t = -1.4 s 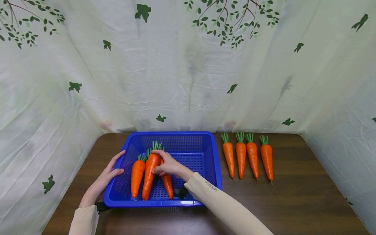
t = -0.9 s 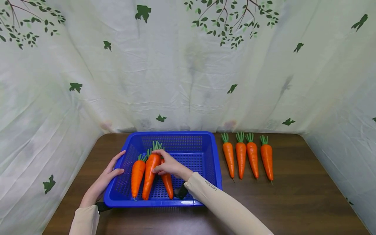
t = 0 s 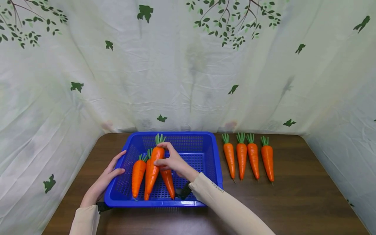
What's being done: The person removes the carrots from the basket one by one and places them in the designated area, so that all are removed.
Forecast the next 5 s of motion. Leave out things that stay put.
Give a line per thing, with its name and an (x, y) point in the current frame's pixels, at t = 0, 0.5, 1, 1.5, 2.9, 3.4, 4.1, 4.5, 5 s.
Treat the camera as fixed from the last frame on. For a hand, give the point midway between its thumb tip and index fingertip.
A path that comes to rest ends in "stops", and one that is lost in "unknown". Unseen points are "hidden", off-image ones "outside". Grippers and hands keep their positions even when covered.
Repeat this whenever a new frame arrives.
orange carrot with green top: (154, 167) (163, 160) (170, 160) (183, 157) (202, 160) (211, 161) (224, 165) (229, 169) (237, 173)
right hand: (150, 154) (158, 149) (166, 147) (177, 145) (196, 145) (206, 146) (219, 151) (225, 154) (232, 158)

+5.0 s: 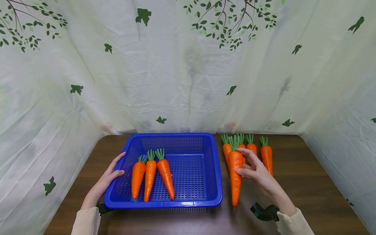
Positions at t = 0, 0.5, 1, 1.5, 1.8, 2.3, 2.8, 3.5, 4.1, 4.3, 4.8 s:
orange carrot with green top: (236, 173) (240, 178) (243, 189) (243, 196) (242, 200) (241, 206) (240, 209) stops
right hand: (231, 158) (236, 164) (237, 175) (236, 181) (235, 186) (234, 192) (233, 196) stops

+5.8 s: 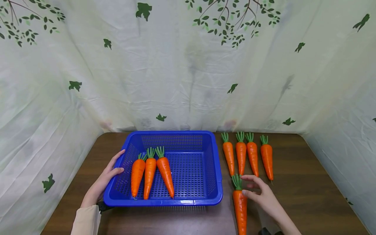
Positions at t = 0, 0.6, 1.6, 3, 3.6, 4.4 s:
right hand: (236, 183) (222, 170) (191, 157) (164, 154) (160, 157) (157, 163)

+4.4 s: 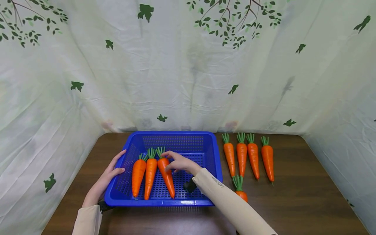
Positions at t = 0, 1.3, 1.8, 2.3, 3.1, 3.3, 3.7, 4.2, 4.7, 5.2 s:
orange carrot with green top: (166, 174) (166, 176) (164, 171) (166, 163) (179, 160) (182, 160) (188, 161) (199, 162) (206, 166) (214, 170)
right hand: (158, 163) (156, 168) (155, 162) (157, 151) (171, 145) (174, 145) (180, 145) (191, 146) (198, 150) (206, 155)

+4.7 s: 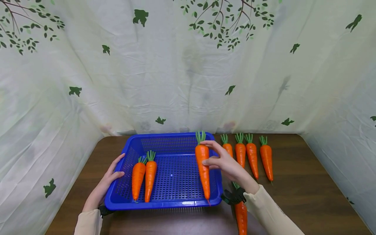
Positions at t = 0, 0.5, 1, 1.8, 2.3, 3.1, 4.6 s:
orange carrot with green top: (203, 167) (211, 171) (219, 173) (234, 177) (239, 179) (245, 186) (256, 205)
right hand: (196, 151) (204, 156) (212, 157) (227, 161) (233, 163) (238, 170) (248, 191)

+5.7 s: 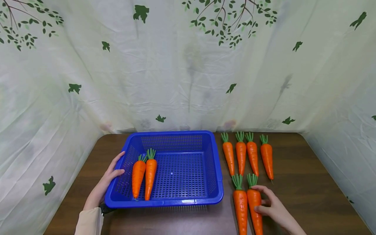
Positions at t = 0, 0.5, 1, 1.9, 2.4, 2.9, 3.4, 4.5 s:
right hand: (247, 197) (247, 197) (248, 195) (250, 185) (238, 174) (221, 164) (206, 159) (168, 155)

